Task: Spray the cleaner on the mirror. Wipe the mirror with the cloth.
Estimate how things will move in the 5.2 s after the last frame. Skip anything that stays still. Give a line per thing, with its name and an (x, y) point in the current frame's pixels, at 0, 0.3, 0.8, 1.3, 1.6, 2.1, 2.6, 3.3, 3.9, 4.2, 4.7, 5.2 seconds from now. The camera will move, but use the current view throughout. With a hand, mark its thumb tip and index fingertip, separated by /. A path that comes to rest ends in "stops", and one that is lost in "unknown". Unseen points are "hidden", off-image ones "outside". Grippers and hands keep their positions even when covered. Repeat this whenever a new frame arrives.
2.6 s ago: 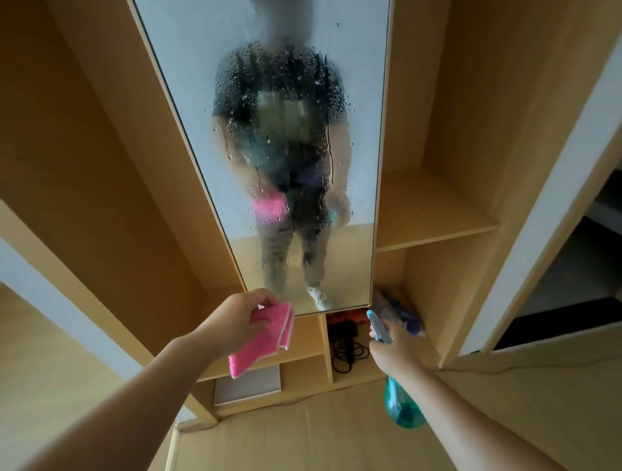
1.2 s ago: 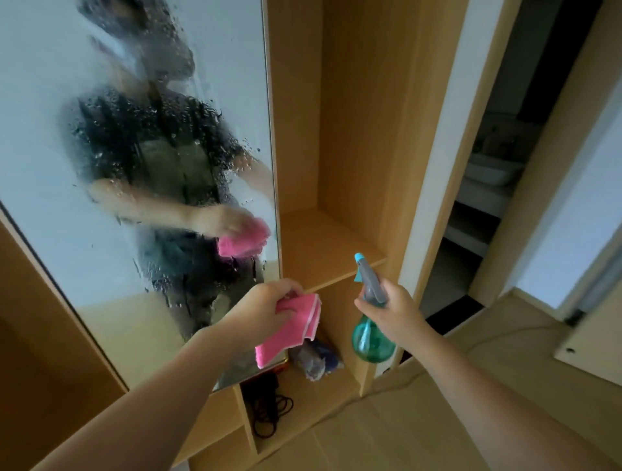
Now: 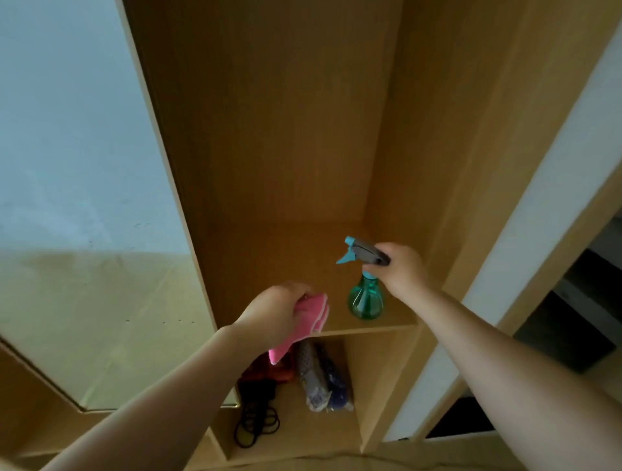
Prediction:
pink cloth: (304, 322) (303, 305) (299, 298) (303, 296) (309, 283) (281, 266) outside outside outside outside outside outside
green spray bottle: (365, 287) (344, 264) (322, 256) (325, 254) (325, 244) (325, 244) (325, 244) (325, 244) (325, 244) (325, 244) hidden hidden
left hand: (309, 303)/(317, 310) (302, 292)/(311, 287) (303, 291)/(302, 276) (300, 286)/(305, 272) (302, 272)/(311, 256) (272, 230)/(278, 219) outside outside outside outside outside outside
right hand: (361, 266)/(364, 260) (339, 242)/(336, 238) (322, 230)/(317, 229) (325, 228)/(322, 221) (322, 210)/(318, 199) (303, 231)/(299, 227) (16, 329)/(24, 289) outside outside outside outside outside

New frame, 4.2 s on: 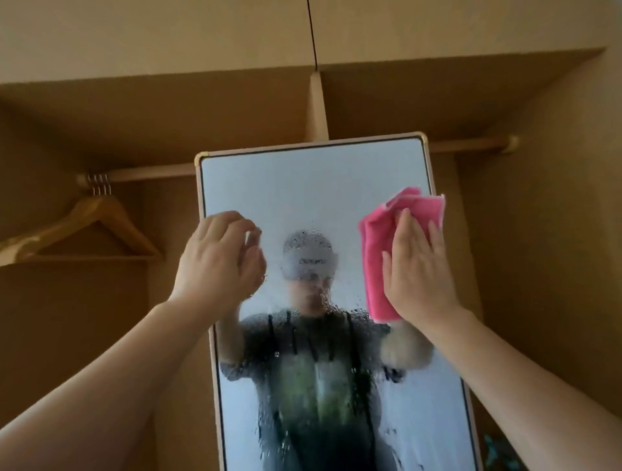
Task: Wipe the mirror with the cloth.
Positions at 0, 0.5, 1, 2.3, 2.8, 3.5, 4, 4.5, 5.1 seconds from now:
pink cloth: (397, 251) (394, 247) (388, 241) (387, 243) (373, 291) (364, 203) (353, 192) (338, 233) (332, 309)
left hand: (251, 243)/(251, 228) (240, 246)/(224, 224) (241, 248)/(210, 222) (212, 262)/(210, 250) stops
right hand: (387, 247)/(404, 214) (369, 246)/(377, 209) (364, 240)/(367, 209) (362, 244)/(363, 213) (348, 295)/(344, 258) (341, 203)/(336, 172) (326, 193)/(324, 163) (313, 238)/(312, 206) (306, 316)/(302, 276)

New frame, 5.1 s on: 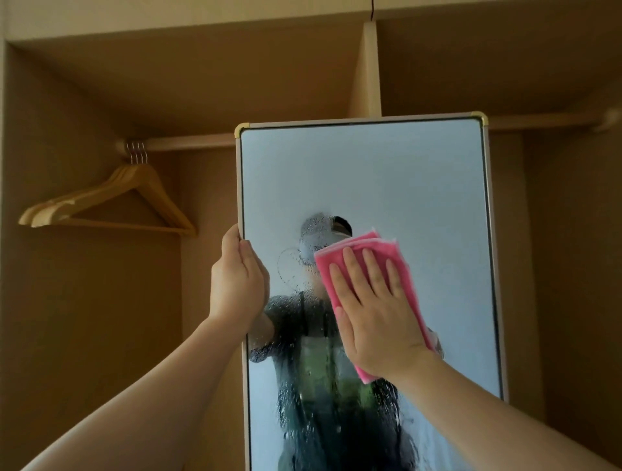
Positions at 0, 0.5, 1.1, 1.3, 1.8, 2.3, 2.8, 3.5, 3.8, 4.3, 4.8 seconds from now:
pink cloth: (369, 301) (350, 232) (336, 175) (330, 199) (321, 285) (323, 297) (295, 194) (284, 187) (283, 217) (285, 281) (287, 318)
left hand: (239, 241)/(236, 227) (241, 241)/(240, 226) (240, 240)/(241, 226) (240, 240)/(241, 226) (241, 239)/(241, 225) (241, 247)/(254, 231) (240, 255)/(257, 227) (240, 262)/(247, 224) (239, 265)/(250, 223) (241, 270)/(258, 245) (242, 296)/(247, 248)
right hand: (339, 306)/(337, 261) (319, 236)/(314, 197) (305, 178)/(305, 142) (300, 200)/(301, 164) (289, 289)/(292, 243) (291, 299)/(282, 257) (263, 193)/(260, 157) (251, 189)/(253, 153) (249, 219)/(252, 180) (251, 281)/(253, 234) (252, 322)/(256, 275)

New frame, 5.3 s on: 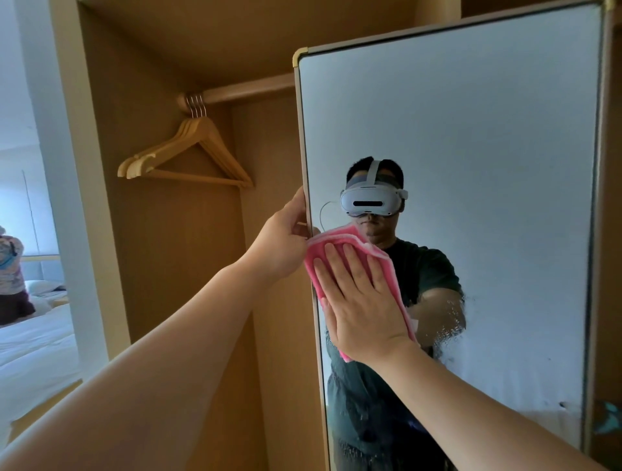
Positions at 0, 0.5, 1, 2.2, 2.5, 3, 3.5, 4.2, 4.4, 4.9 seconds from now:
pink cloth: (357, 289) (356, 315) (355, 314) (358, 363) (366, 355) (386, 308) (400, 279) (447, 368) (446, 367) (483, 308)
left hand: (327, 242)/(325, 185) (312, 249)/(323, 188) (289, 338)/(306, 287) (301, 380)/(328, 338) (302, 379)/(328, 332) (308, 365)/(330, 331) (318, 334)/(326, 341) (320, 327)/(328, 338) (320, 327)/(328, 335) (318, 327)/(324, 332)
right hand: (323, 296)/(320, 252) (325, 326)/(320, 282) (330, 328)/(323, 283) (329, 378)/(326, 334) (340, 366)/(331, 325) (359, 315)/(350, 273) (373, 285)/(369, 243) (417, 376)/(416, 333) (418, 371)/(416, 330) (447, 309)/(451, 264)

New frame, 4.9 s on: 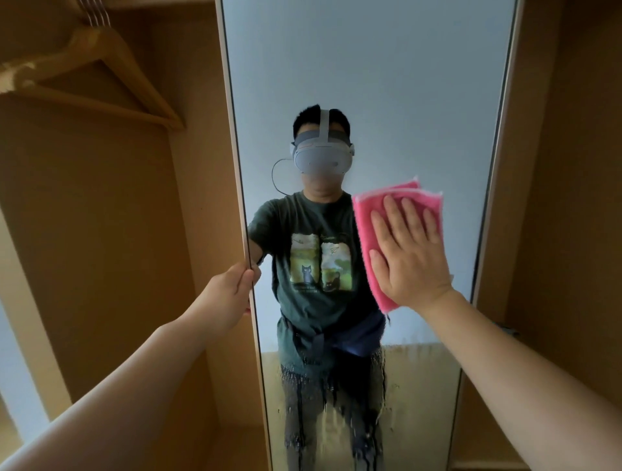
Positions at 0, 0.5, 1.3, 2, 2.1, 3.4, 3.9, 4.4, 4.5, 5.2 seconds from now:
pink cloth: (399, 243) (431, 219) (450, 284) (457, 237) (456, 251) (444, 342) (443, 344) (442, 344) (442, 350) (423, 396)
left hand: (250, 268)/(257, 273) (250, 269)/(256, 282) (248, 269)/(256, 279) (247, 272)/(255, 284) (248, 272)/(256, 286) (256, 361)/(272, 360) (258, 382)/(276, 390) (259, 410)/(275, 421) (259, 412)/(275, 415) (258, 405)/(259, 384)
right hand: (370, 245)/(376, 204) (398, 217)/(415, 177) (422, 278)/(442, 240) (424, 237)/(444, 197) (422, 251)/(442, 211) (412, 345)/(429, 313) (415, 339)/(428, 307) (412, 343)/(427, 309) (413, 352)/(428, 315) (391, 394)/(397, 357)

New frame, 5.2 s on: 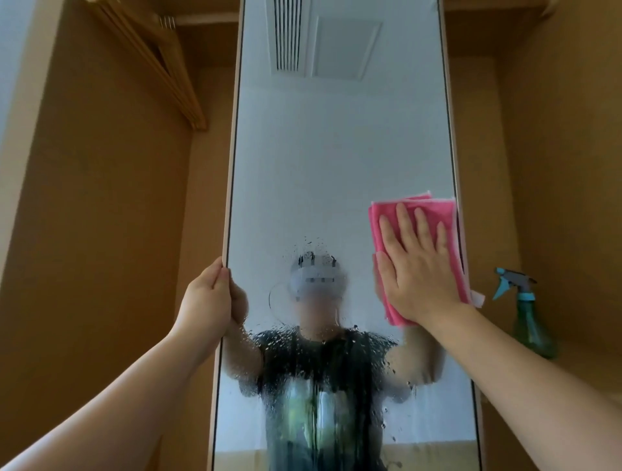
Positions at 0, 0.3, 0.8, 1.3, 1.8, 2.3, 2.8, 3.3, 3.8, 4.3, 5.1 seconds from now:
pink cloth: (419, 257) (389, 187) (386, 186) (380, 259) (369, 300) (350, 209) (337, 190) (323, 281) (314, 316) (285, 196) (265, 282)
left hand: (221, 265)/(227, 256) (221, 268)/(232, 258) (221, 266)/(238, 262) (218, 268)/(227, 264) (217, 269)/(228, 263) (218, 269)/(224, 263) (218, 269)/(227, 259) (219, 270)/(232, 266) (221, 279)/(224, 247) (219, 283)/(227, 245) (224, 283)/(232, 248)
right hand: (380, 251)/(385, 219) (362, 181)/(356, 151) (360, 184)/(354, 152) (352, 255)/(352, 221) (341, 304)/(336, 262) (323, 206)/(323, 170) (310, 191)/(308, 158) (294, 285)/(292, 245) (284, 318)/(278, 274) (253, 193)/(255, 161) (227, 281)/(234, 240)

